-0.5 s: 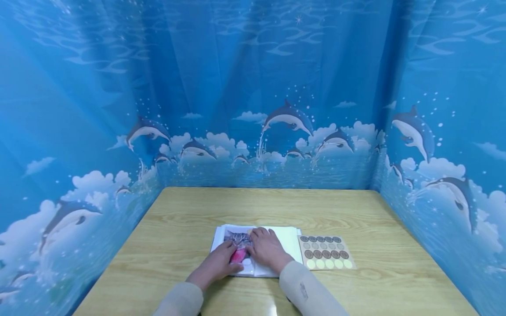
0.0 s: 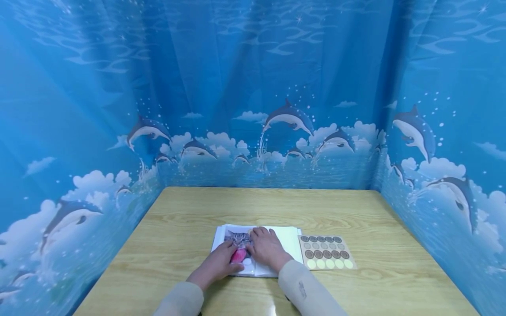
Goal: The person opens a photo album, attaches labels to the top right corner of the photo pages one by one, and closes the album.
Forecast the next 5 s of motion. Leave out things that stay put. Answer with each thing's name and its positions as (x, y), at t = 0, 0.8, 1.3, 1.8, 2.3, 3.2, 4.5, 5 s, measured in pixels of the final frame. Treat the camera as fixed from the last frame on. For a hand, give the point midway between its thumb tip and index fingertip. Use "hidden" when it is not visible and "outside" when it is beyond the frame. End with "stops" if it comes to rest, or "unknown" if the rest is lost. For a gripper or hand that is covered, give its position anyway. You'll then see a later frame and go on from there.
sheet of round stickers: (327, 252) (327, 252) (327, 252) (327, 252) (327, 252) (332, 254) (338, 257) (338, 257)
left hand: (240, 256) (240, 256) (240, 255) (238, 252) (232, 248) (220, 247) (219, 251) (219, 252)
right hand: (247, 239) (248, 239) (256, 239) (268, 240) (281, 242) (295, 249) stops

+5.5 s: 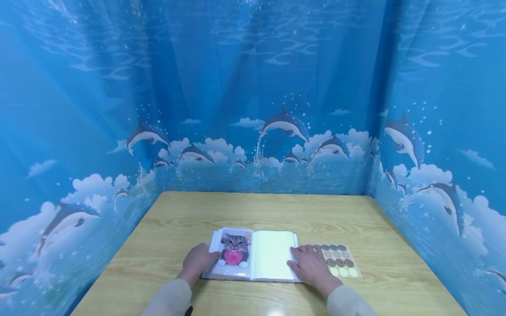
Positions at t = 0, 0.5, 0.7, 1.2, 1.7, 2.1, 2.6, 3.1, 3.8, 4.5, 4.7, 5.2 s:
white photo album: (252, 255) (252, 255) (252, 255) (252, 255) (252, 255) (252, 255) (252, 255) (252, 255) (253, 254) (255, 251) (257, 251) (264, 252)
left hand: (211, 256) (211, 257) (209, 254) (213, 253) (211, 253) (212, 256) (209, 254) (209, 251) (213, 249) (225, 233) (233, 231) (253, 231)

